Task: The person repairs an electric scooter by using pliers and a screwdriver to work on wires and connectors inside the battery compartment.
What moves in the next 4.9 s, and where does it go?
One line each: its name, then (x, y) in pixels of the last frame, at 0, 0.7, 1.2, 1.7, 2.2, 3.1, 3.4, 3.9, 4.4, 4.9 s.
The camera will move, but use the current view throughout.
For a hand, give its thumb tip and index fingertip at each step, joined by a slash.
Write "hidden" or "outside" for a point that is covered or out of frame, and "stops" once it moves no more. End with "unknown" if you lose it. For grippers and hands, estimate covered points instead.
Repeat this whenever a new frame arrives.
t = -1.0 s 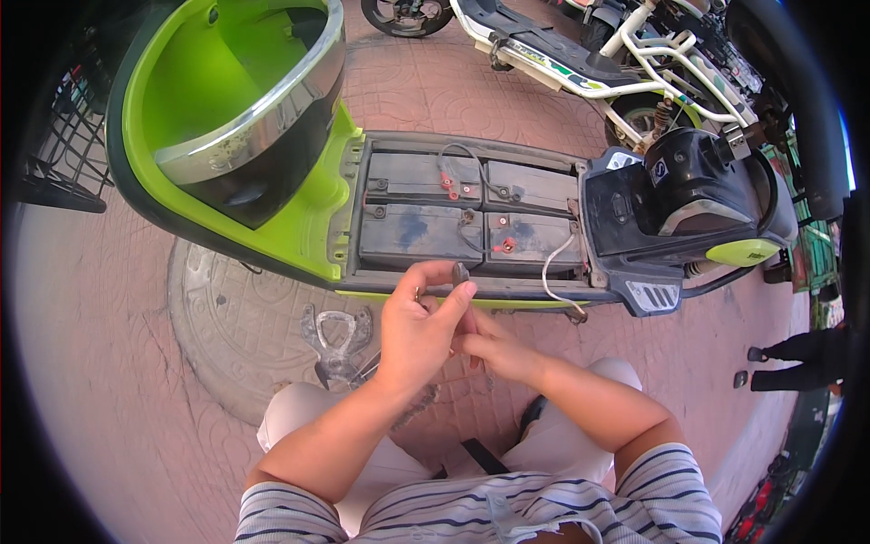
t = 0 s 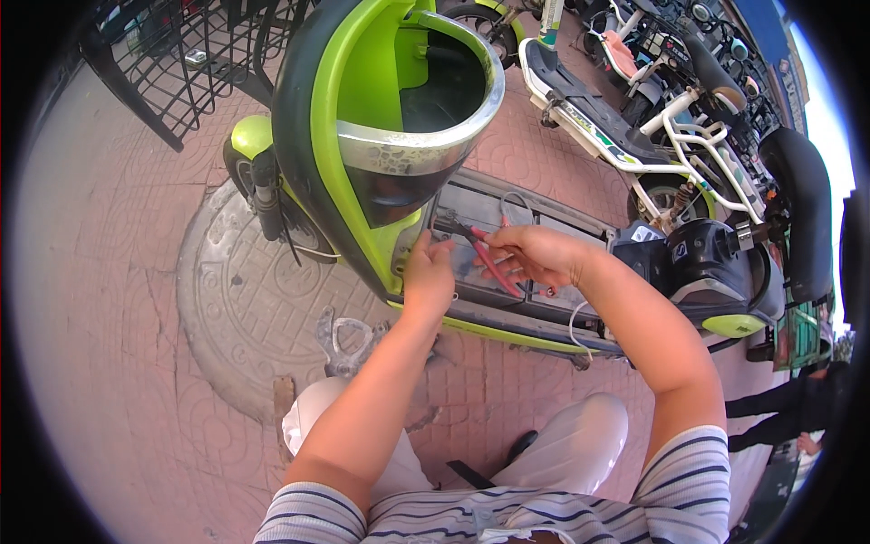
red-handled pliers: (485, 253) (473, 236) (477, 231) (478, 232) (479, 232) (479, 229) (479, 229) (466, 227) (454, 228) (454, 236)
left hand: (443, 246)/(432, 233) (439, 244)/(432, 228) (443, 244)/(441, 233) (441, 241)/(438, 229) (442, 243)/(439, 231) (443, 244)/(440, 232) (444, 243)/(439, 229) (471, 254)/(488, 263) (467, 235)/(500, 258) (476, 227)/(500, 267)
right hand: (489, 231)/(475, 251) (469, 225)/(470, 241) (475, 224)/(476, 239) (478, 224)/(478, 239) (474, 225)/(479, 241) (470, 224)/(469, 232) (471, 224)/(473, 233) (473, 240)/(493, 246) (475, 250)/(489, 251) (467, 258)/(480, 262)

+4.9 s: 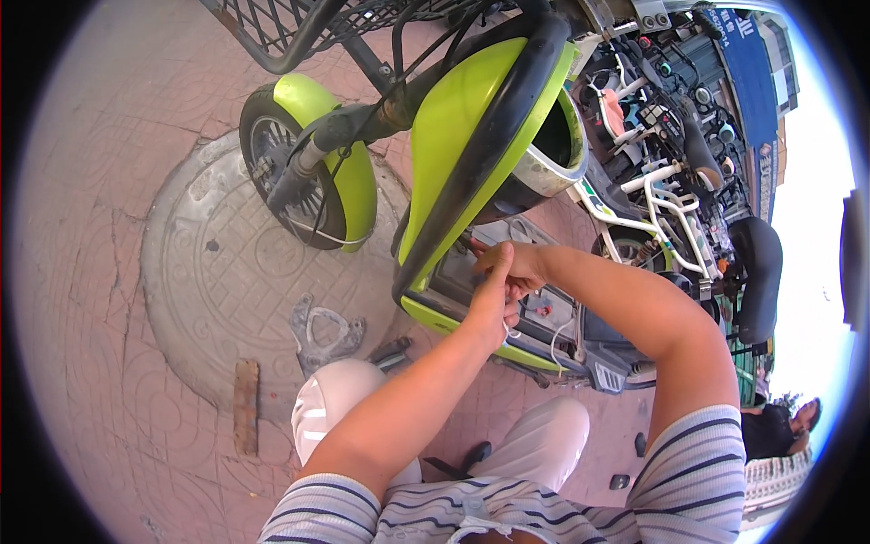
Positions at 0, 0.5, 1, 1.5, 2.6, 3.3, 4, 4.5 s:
red-handled pliers: (477, 248) (479, 253) (483, 250) (516, 340) (362, 398) (314, 340) (314, 340) hidden
short grey wire piece with dark end: (511, 332) (517, 324) (520, 330) (481, 428) hidden hidden (319, 304) hidden
left hand: (498, 244)/(508, 282) (505, 245)/(516, 275) (510, 248)/(520, 279) (502, 350)/(504, 378) (522, 460)/(530, 444) (525, 425)/(524, 414) (324, 311)/(324, 305) (434, 346)/(414, 349)
right hand: (474, 270)/(485, 276) (477, 279)/(481, 285) (493, 285)/(501, 277) (488, 349)/(487, 351) (363, 417)/(369, 399) (388, 409)/(384, 391) (479, 418)/(469, 403) (511, 360)/(510, 345)

